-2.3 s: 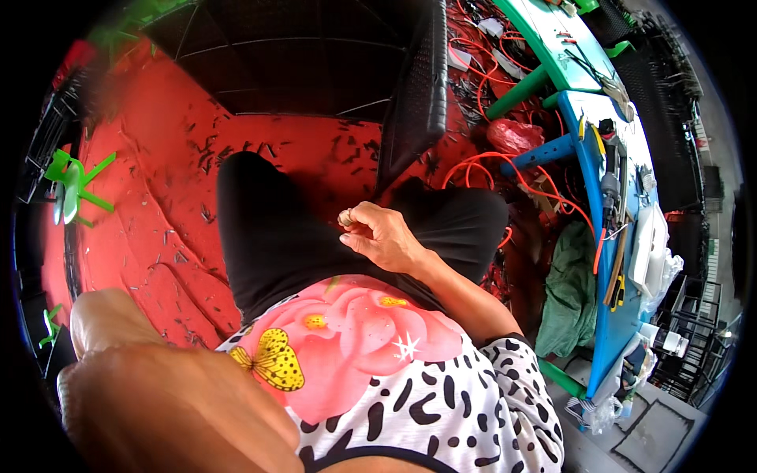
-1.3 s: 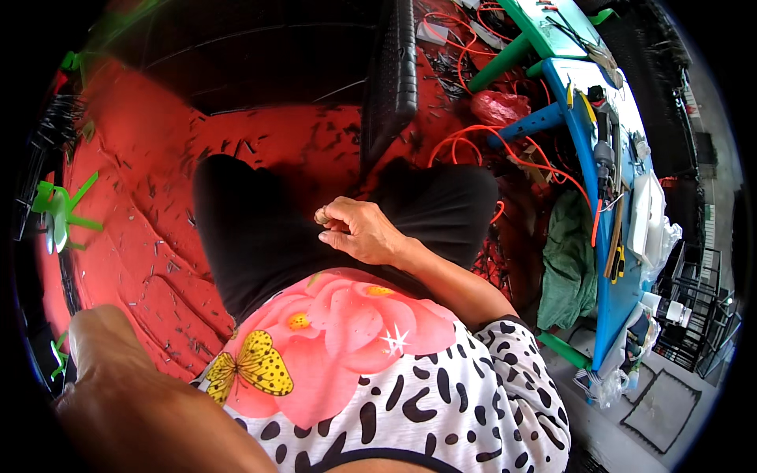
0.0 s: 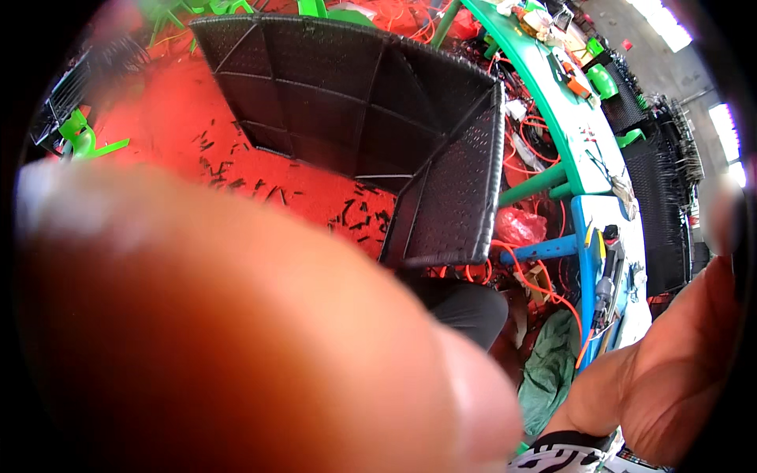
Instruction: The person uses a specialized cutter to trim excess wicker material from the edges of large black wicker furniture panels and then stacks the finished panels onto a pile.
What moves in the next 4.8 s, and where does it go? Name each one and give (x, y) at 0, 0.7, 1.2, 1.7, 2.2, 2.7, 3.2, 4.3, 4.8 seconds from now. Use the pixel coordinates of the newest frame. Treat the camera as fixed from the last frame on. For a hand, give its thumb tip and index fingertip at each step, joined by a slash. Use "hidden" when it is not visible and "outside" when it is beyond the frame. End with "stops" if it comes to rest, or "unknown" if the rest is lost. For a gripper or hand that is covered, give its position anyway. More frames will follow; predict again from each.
large black wicker panel: (367, 124) (367, 124) (399, 155) (397, 157) (400, 158) (418, 155) (398, 144) (390, 136) (389, 174)
left hand: outside/(336, 421) (399, 300)/(416, 264) (435, 276)/(454, 234) (436, 277)/(457, 235) (461, 271)/(470, 234) (436, 261)/(432, 237) (425, 252)/(424, 257) (315, 190)/(300, 194) (328, 206)/(319, 202)

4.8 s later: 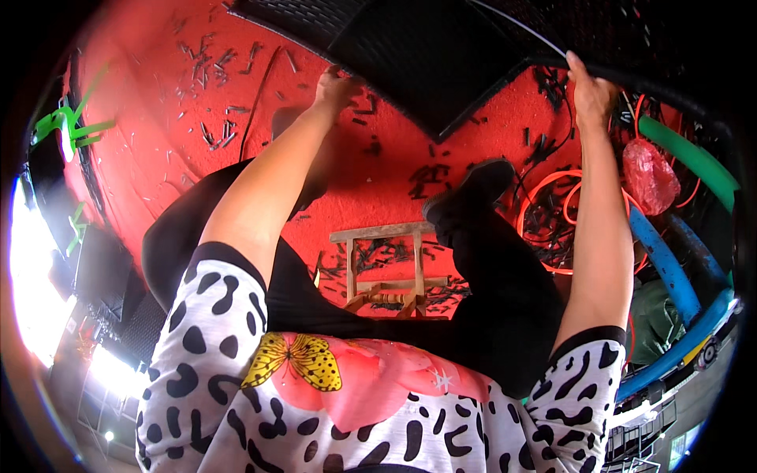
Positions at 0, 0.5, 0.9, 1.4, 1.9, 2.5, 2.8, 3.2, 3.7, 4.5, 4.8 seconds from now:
large black wicker panel: (461, 47) (452, 92) stops
metal-bladed knife: hidden hidden hidden hidden (640, 435) (549, 264) (469, 157) (463, 158) (447, 172) (439, 167) (444, 165)
left hand: (360, 75)/(349, 65) (382, 131)/(376, 106) (385, 215)/(401, 181) (387, 236)/(404, 203) (385, 266)/(394, 249) (511, 287)/(507, 272) (478, 202)/(480, 200) (407, 161)/(405, 160) (430, 152)/(432, 159) (438, 150)/(441, 159) (446, 150)/(447, 159)
right hand: (570, 48)/(579, 45) (568, 197)/(574, 180) (560, 363)/(565, 361) (622, 406)/(624, 402) (627, 429)/(637, 428) (601, 270)/(591, 242) (471, 186)/(474, 172) (473, 173)/(475, 169) (447, 190)/(456, 187) (439, 180)/(443, 171) (447, 177)/(449, 171)

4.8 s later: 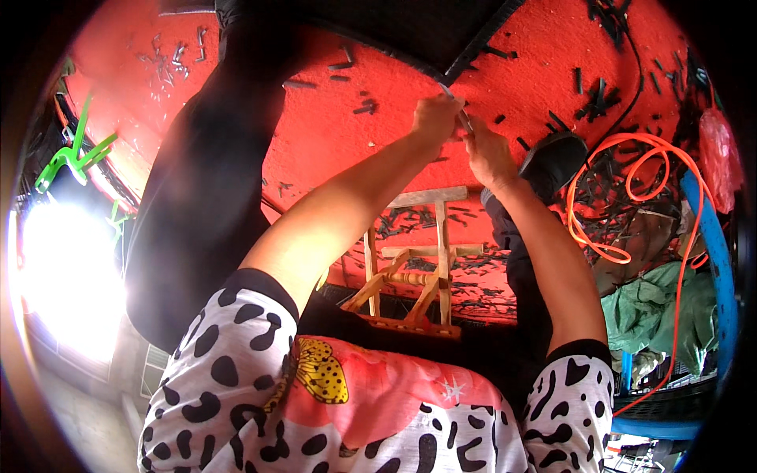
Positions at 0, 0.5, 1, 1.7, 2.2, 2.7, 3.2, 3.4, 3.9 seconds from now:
metal-bladed knife: (460, 116) (454, 111) (445, 106) (442, 113) (409, 109) (418, 124) (451, 99) (441, 104) (434, 110)
pneumatic staple gun: (701, 393) (701, 393) (701, 393) (701, 393) (701, 393) hidden (656, 446) (615, 275) (493, 144)
left hand: (460, 96)/(464, 107) (458, 119)/(482, 135) (432, 113)/(460, 129) (449, 115)/(445, 131) (414, 83)/(406, 89) (421, 123)/(400, 111) (454, 114)/(458, 119) (444, 107)/(448, 116) (439, 125)/(441, 132)
right hand: (466, 132)/(469, 123) (459, 134)/(465, 131) (442, 129)/(454, 125) (541, 222)/(546, 208) (645, 428)/(653, 435) (700, 396)/(697, 397) (622, 442)/(628, 441) (615, 331)/(646, 285) (524, 183)/(516, 134)

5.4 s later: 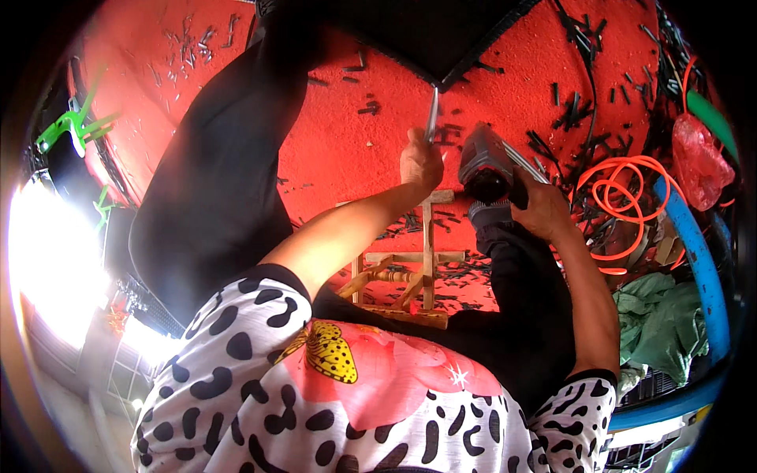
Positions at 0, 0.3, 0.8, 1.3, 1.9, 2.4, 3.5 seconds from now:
metal-bladed knife: (432, 121) (428, 122) (426, 120) (426, 122) (423, 120) (387, 104) (349, 80)
pneumatic staple gun: (491, 166) (483, 156) (460, 133) (453, 131) (453, 126) (451, 127) (455, 135)
left hand: (433, 144)/(428, 136) (432, 135)/(423, 137) (423, 140)/(414, 139) (425, 143)/(416, 141) (411, 143)/(407, 139) (384, 122)/(378, 114) (350, 95)/(345, 94)
right hand: (513, 202)/(517, 161) (507, 194)/(508, 153) (488, 171)/(492, 135) (484, 173)/(485, 134) (479, 168)/(482, 132) (480, 166)/(482, 130) (489, 171)/(495, 126)

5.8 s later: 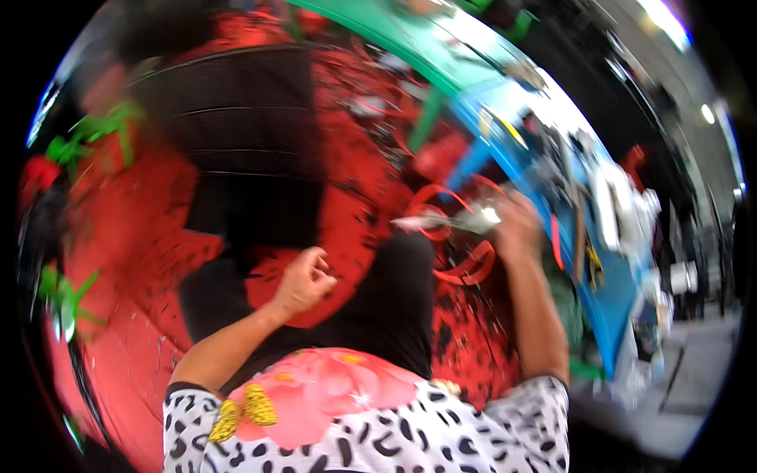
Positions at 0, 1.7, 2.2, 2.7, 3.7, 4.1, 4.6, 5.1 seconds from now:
large black wicker panel: (242, 142) (301, 201) (275, 230) (343, 236) (303, 247) (312, 243) (333, 238) (323, 208)
left hand: (338, 295)/(333, 277) (303, 273)/(307, 255) (338, 317)/(348, 298) (367, 290)/(367, 282) (365, 287)/(366, 280) (362, 284)/(363, 278) (360, 284)/(360, 278) (326, 264)/(324, 252)

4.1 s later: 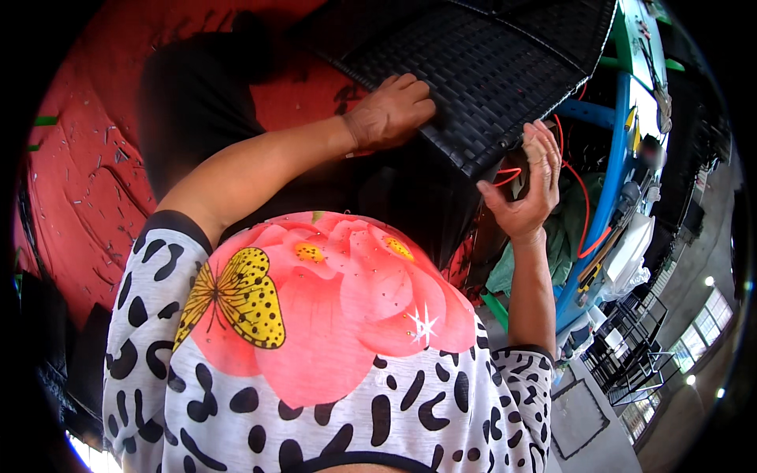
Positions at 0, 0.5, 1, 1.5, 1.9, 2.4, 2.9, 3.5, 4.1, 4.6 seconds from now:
large black wicker panel: (491, 65) (476, 57) (449, 1) outside outside outside outside outside outside hidden
left hand: (409, 116)/(418, 111) (406, 115)/(414, 109) (379, 69)/(390, 54) (345, 26)/(354, 10) (337, 16)/outside outside outside unknown
right hand: (476, 171)/(520, 134) (542, 141)/(563, 121) outside/(579, 3) (389, 28)/(409, 6) (364, 98)/(363, 79) (353, 103)/(349, 79) (350, 101)/(347, 85) (362, 107)/(361, 85) (329, 145)/(321, 117) (355, 57)/(354, 51)

